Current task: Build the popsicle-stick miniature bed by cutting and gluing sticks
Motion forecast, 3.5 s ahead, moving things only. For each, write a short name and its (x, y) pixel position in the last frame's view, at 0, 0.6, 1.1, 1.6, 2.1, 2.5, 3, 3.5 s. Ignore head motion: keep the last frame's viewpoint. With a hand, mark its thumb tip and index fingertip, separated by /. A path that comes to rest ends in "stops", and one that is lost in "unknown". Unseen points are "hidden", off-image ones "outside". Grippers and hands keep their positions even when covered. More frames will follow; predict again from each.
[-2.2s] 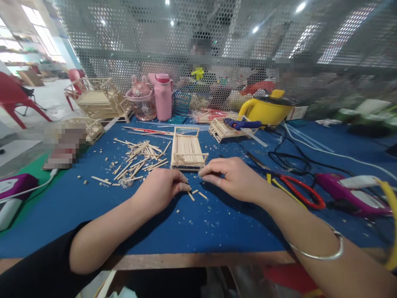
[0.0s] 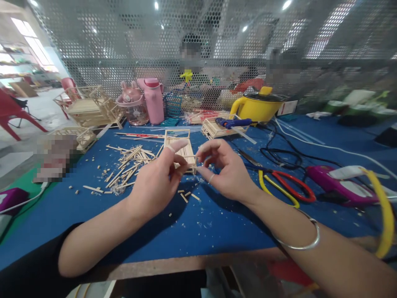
left hand: (182, 164)/(185, 142) (185, 163)/(203, 142) (186, 162)/(205, 140) (169, 160)/(168, 131) (181, 164)/(198, 131) (184, 159)/(200, 132) stops
right hand: (200, 166)/(203, 152) (201, 168)/(195, 148) (197, 168)/(196, 153) (193, 165)/(195, 151) (192, 166)/(195, 151) (194, 167)/(197, 152) (247, 119)/(247, 100) (229, 130)/(230, 120)

